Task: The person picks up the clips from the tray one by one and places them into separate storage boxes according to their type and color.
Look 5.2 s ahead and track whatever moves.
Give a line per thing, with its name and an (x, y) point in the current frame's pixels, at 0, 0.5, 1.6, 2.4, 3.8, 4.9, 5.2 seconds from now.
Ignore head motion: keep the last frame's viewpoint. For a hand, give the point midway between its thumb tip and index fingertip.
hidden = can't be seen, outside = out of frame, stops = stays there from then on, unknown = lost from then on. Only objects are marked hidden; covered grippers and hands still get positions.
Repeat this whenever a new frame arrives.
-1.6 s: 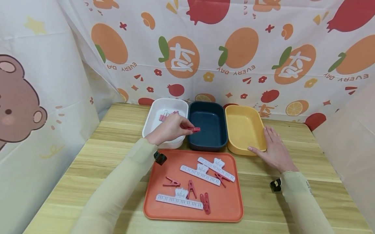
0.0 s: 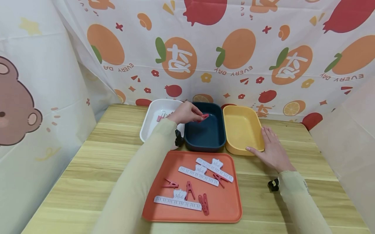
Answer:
red clothespin: (203, 116) (199, 139) stops
left hand: (193, 117) (193, 113) (204, 120) (214, 140) (221, 180) (215, 185) (217, 189)

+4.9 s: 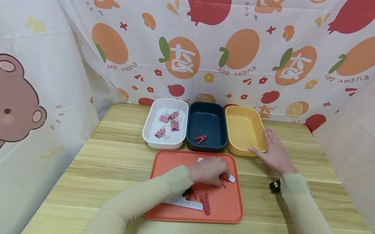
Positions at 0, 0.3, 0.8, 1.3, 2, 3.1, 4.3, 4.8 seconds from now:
red clothespin: (223, 180) (224, 183) (225, 182) (226, 179) (227, 173) (219, 156) (207, 138) (207, 129)
left hand: (216, 184) (218, 189) (219, 186) (220, 184) (221, 179) (215, 162) (202, 140) (201, 130)

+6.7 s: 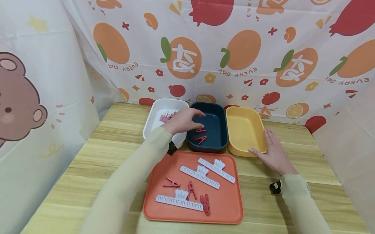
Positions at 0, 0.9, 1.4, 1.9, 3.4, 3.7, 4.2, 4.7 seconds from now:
left hand: (194, 121) (192, 130) (189, 135) (185, 141) (172, 171) (170, 173) (168, 181) (167, 183)

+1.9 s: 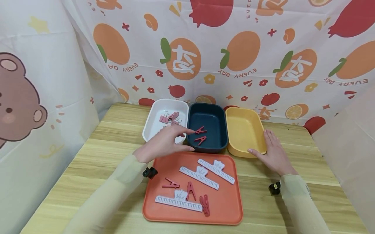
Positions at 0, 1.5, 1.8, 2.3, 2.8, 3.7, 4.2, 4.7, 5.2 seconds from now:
red clothespin: (172, 185) (172, 185) (172, 185) (172, 185) (174, 183) (174, 182) (176, 181) (177, 179) (178, 175)
left hand: (184, 142) (172, 171) (170, 174) (167, 181) (166, 183) (166, 184) (167, 183) (169, 181) (170, 179)

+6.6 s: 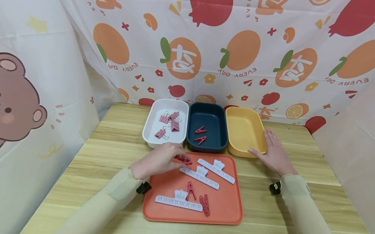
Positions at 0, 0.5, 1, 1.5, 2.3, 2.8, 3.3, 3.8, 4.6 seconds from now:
red clothespin: (185, 161) (187, 155) (190, 150) (194, 143) (198, 135) (200, 129) (204, 124) (207, 119) (209, 113)
left hand: (178, 164) (182, 160) (184, 155) (188, 146) (191, 136) (192, 131) (197, 126) (199, 121) (201, 114)

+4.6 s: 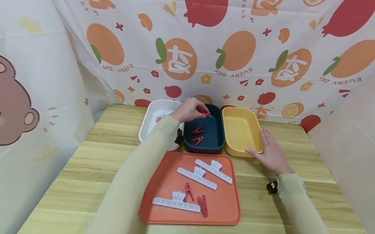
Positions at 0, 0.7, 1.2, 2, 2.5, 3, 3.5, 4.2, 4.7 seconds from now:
red clothespin: (205, 113) (202, 123) stops
left hand: (198, 114) (197, 111) (199, 111) (202, 119) (207, 123) (208, 131) (209, 141) (204, 151) (196, 158)

